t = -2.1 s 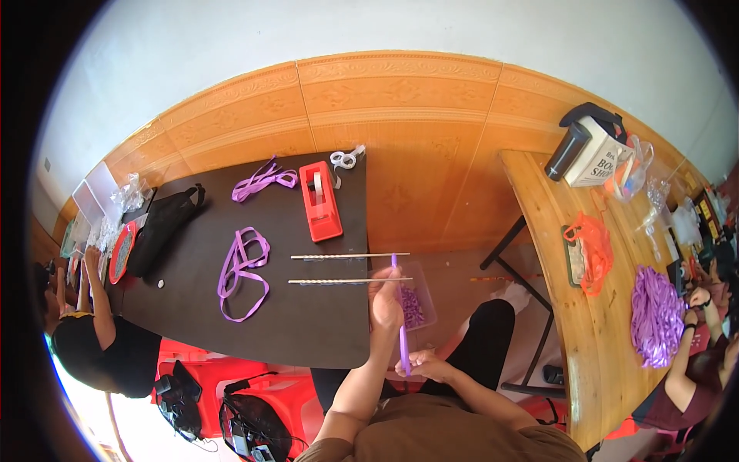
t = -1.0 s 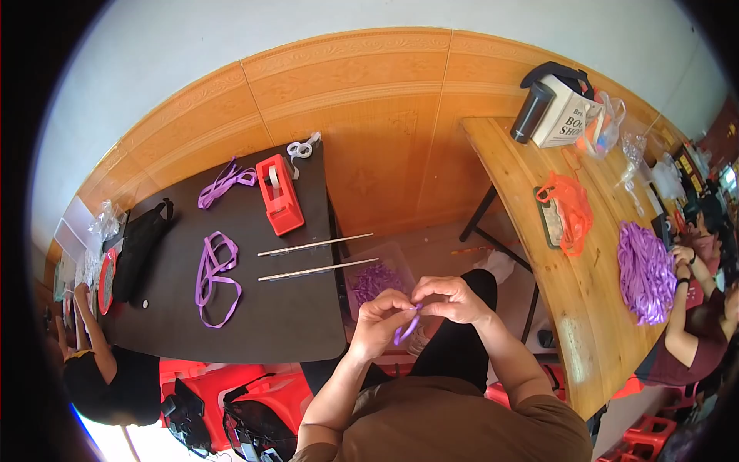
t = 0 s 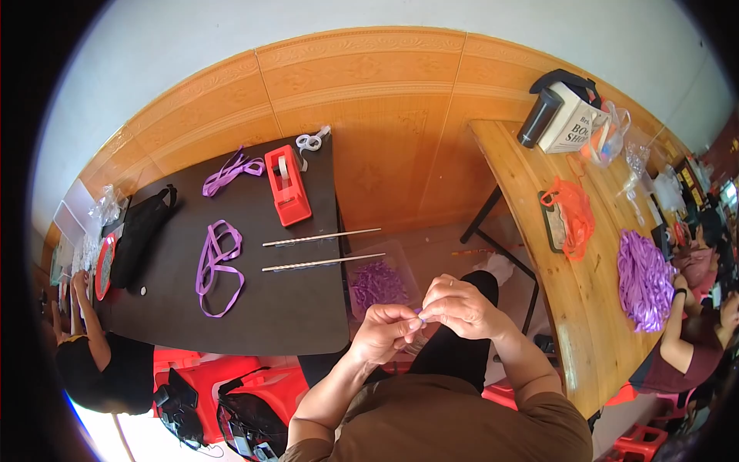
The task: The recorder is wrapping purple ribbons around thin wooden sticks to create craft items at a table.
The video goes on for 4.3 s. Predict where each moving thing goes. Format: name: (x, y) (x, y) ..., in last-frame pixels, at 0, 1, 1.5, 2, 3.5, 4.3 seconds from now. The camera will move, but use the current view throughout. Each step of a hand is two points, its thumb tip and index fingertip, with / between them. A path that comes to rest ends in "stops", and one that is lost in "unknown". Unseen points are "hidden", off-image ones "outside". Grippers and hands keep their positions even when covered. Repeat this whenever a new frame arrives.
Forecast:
purple ribbon: (419, 313) (410, 285) (374, 235) (363, 247) (373, 297) (372, 298)
left hand: (415, 320)/(420, 325) (408, 284)/(412, 284) (378, 253)/(378, 246) (370, 262)/(372, 256) (380, 326)/(382, 320) (380, 334)/(386, 332)
right hand: (431, 321)/(428, 317) (419, 268)/(415, 263) (378, 221)/(371, 218) (367, 258)/(367, 261) (382, 364)/(382, 363) (405, 300)/(406, 289)

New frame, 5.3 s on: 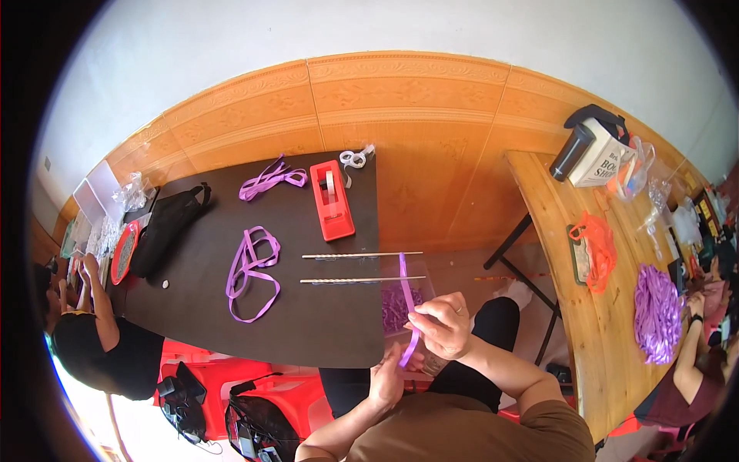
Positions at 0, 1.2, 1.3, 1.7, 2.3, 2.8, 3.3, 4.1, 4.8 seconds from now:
purple ribbon: (410, 306) (409, 307) (409, 304) (404, 262) (402, 258) (403, 279) (406, 292) stops
left hand: (393, 345)/(413, 345) (396, 289)/(412, 289) (396, 288)/(409, 286) (400, 271)/(399, 261) (401, 261)/(396, 247) (409, 300)/(413, 297) (407, 338)/(418, 337) (408, 346)/(421, 352) (411, 348)/(422, 348)
right hand: (411, 329)/(412, 320) (416, 337)/(415, 334) (415, 335)/(415, 329) (407, 232)/(404, 231) (399, 245)/(398, 251) (410, 311)/(410, 314) (420, 330)/(413, 317) stops

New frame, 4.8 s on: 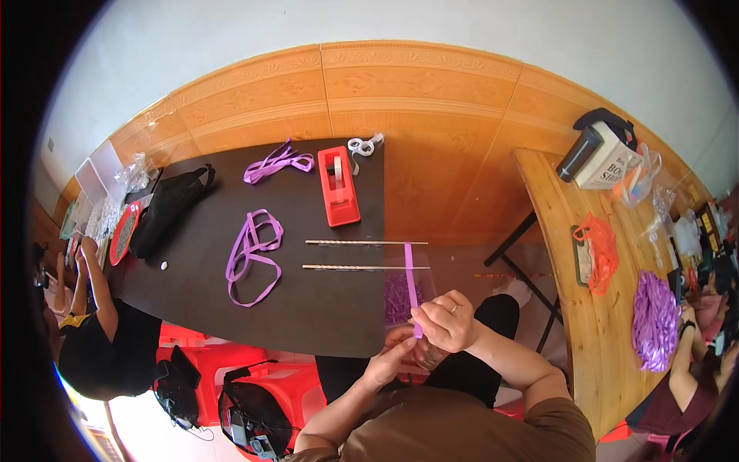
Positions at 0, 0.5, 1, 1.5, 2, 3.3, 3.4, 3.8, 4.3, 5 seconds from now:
purple ribbon: (411, 284) (411, 285) (409, 245) (407, 249) (404, 257) (407, 258) (407, 258) (405, 260) (410, 268) (407, 263)
piece of clear tape: hidden hidden hidden hidden hidden hidden hidden hidden (341, 172) (357, 218)
left hand: (411, 340)/(421, 340) (411, 334)/(421, 325) (417, 300)/(421, 291) (407, 256)/(402, 243) (403, 266)/(407, 257) (384, 272)/(409, 276) (382, 272)/(411, 271) (379, 269)/(411, 266) (384, 268)/(419, 263) (383, 266)/(413, 265)
right hand: (419, 325)/(417, 313) (424, 331)/(420, 319) (412, 221)/(417, 227) (401, 231)/(404, 237) (416, 272)/(409, 268) (411, 275)/(407, 283) (422, 272)/(417, 280) (386, 204)/(385, 208) (342, 178)/(342, 185) (364, 219)/(367, 224)

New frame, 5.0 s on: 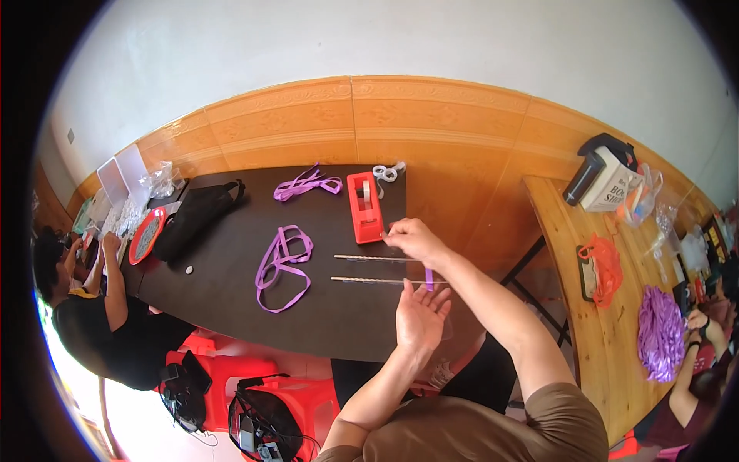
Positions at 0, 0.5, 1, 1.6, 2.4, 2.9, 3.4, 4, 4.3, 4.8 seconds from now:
piece of clear tape: (385, 237) (426, 261) hidden hidden hidden hidden hidden hidden hidden hidden
left hand: (408, 280)/(434, 281) (408, 276)/(429, 279) (412, 274)/(423, 278) (420, 271)/(426, 272) (420, 274)/(424, 274) (426, 281)/(426, 284) (430, 277)/(427, 278) stops
right hand: (391, 238)/(394, 243) (432, 271)/(435, 276) (430, 271)/(443, 273) (417, 258)/(438, 272) (441, 274)/(440, 276) (425, 276)/(421, 278) (428, 273)/(424, 277) (424, 272)/(422, 271) (427, 275)/(428, 274) (426, 271)/(430, 273)

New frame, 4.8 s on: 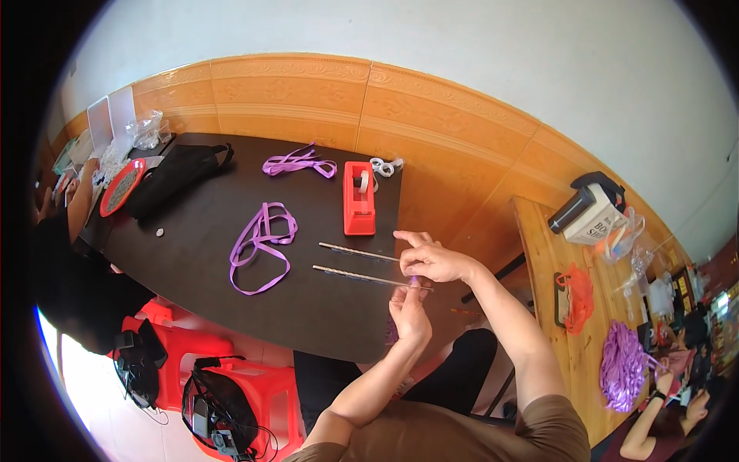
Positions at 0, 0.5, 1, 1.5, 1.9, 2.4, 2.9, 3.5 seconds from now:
left hand: (415, 282)/(417, 291) (413, 284)/(416, 291) (410, 285)/(413, 292) (412, 285)/(415, 292) (413, 285)/(416, 291) (413, 287)/(417, 292) (460, 379)/(462, 379) (278, 285)/(275, 281)
right hand: (408, 274)/(411, 276) (415, 273)/(415, 276) (423, 272)/(417, 270) (414, 276)/(418, 277) (422, 278)/(423, 278) (419, 275)/(417, 259) (417, 267)/(413, 252) (424, 282)/(425, 276)

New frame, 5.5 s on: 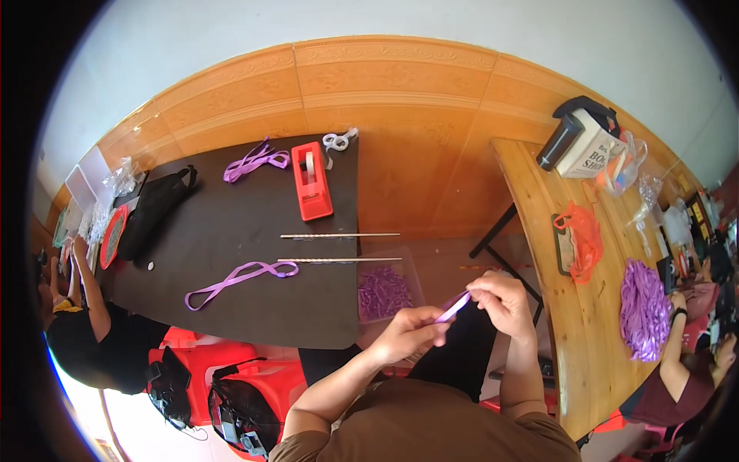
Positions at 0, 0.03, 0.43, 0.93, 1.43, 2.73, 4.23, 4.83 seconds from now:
purple ribbon: (454, 307) (457, 305) (427, 314) (421, 311) (429, 316) (427, 312) (431, 321) (427, 316)
left hand: (444, 329)/(452, 321) (440, 328)/(448, 324) (425, 313)/(432, 319) (416, 314)/(426, 305) (420, 324)/(418, 309) (418, 321)/(420, 313) (426, 325)/(430, 328) (422, 318)/(423, 313)
right hand: (477, 292)/(473, 290) (482, 288)/(478, 285) (443, 319)/(430, 295) (434, 309)/(425, 299) (433, 320)/(424, 310) (435, 313)/(433, 311) (440, 319)/(439, 317) (442, 308)/(438, 299)

